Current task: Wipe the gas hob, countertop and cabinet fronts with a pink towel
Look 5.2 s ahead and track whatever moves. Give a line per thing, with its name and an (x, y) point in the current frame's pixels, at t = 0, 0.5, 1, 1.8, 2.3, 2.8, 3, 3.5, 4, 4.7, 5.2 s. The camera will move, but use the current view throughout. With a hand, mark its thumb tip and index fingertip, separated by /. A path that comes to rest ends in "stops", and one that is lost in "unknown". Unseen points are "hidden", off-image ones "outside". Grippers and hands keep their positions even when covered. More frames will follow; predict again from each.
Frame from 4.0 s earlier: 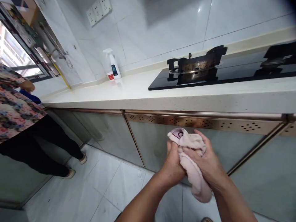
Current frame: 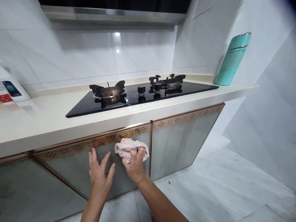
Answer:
pink towel: (130, 148) (169, 140) (122, 162) (121, 151) (114, 169) (113, 170) (117, 173) (113, 175) (66, 164) (107, 159) (97, 168)
left hand: (111, 163)/(111, 153) (111, 165)/(110, 154) (111, 165)/(111, 155) (108, 164)/(104, 153) (106, 169)/(104, 163) (105, 170)/(101, 165) (108, 170)/(110, 160) (100, 176)/(122, 168) (80, 163)/(57, 165) (115, 170)/(107, 159) (106, 174)/(93, 167)
right hand: (127, 156)/(129, 149) (167, 138)/(180, 137) (119, 167)/(126, 156) (116, 162)/(115, 152) (115, 174)/(115, 161) (114, 169)/(119, 155) (118, 167)/(118, 156) (114, 173)/(112, 162) (133, 150)/(139, 136) (134, 150)/(139, 136) (131, 151)/(140, 136)

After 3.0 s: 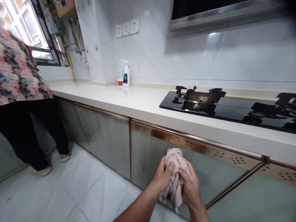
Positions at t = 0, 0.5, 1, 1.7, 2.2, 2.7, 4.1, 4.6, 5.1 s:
pink towel: (175, 171) (174, 171) (145, 134) (169, 153) (155, 153) (157, 171) (151, 163) (179, 182) (140, 149)
left hand: (174, 163)/(172, 156) (167, 162)/(184, 172) (153, 141)/(140, 132) (172, 167)/(169, 152) (160, 163)/(153, 150) (163, 178)/(157, 167) (147, 155)/(145, 154) (182, 194)/(180, 177) (140, 145)/(132, 142)
right hand: (179, 168)/(179, 158) (175, 170)/(173, 159) (208, 166)/(225, 158) (206, 167)/(228, 159) (201, 165)/(226, 158) stops

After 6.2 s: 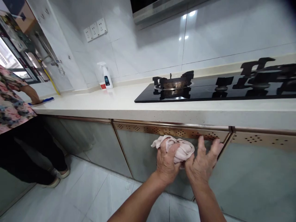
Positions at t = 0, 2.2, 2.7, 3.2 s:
pink towel: (176, 148) (166, 163) (160, 167) (153, 170)
left hand: (181, 160)/(180, 146) (169, 174)/(172, 163) unknown
right hand: (192, 152)/(202, 137) (186, 150)/(203, 137) (187, 151)/(201, 136) (184, 150)/(202, 136)

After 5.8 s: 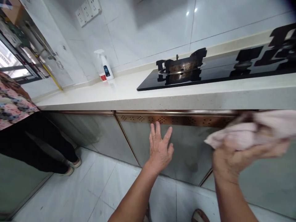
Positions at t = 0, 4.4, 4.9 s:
pink towel: (252, 131) hidden (181, 144)

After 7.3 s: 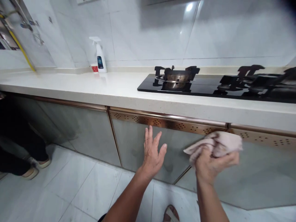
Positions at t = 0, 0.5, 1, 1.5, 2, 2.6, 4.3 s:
pink towel: (181, 139) (168, 138) (167, 141) (168, 147) (159, 144) (159, 128) hidden
left hand: (164, 146)/(162, 133) (160, 145)/(158, 131) (162, 145)/(160, 136) (162, 141)/(166, 143) (158, 139)/(161, 135) (175, 136)/(174, 128) unknown

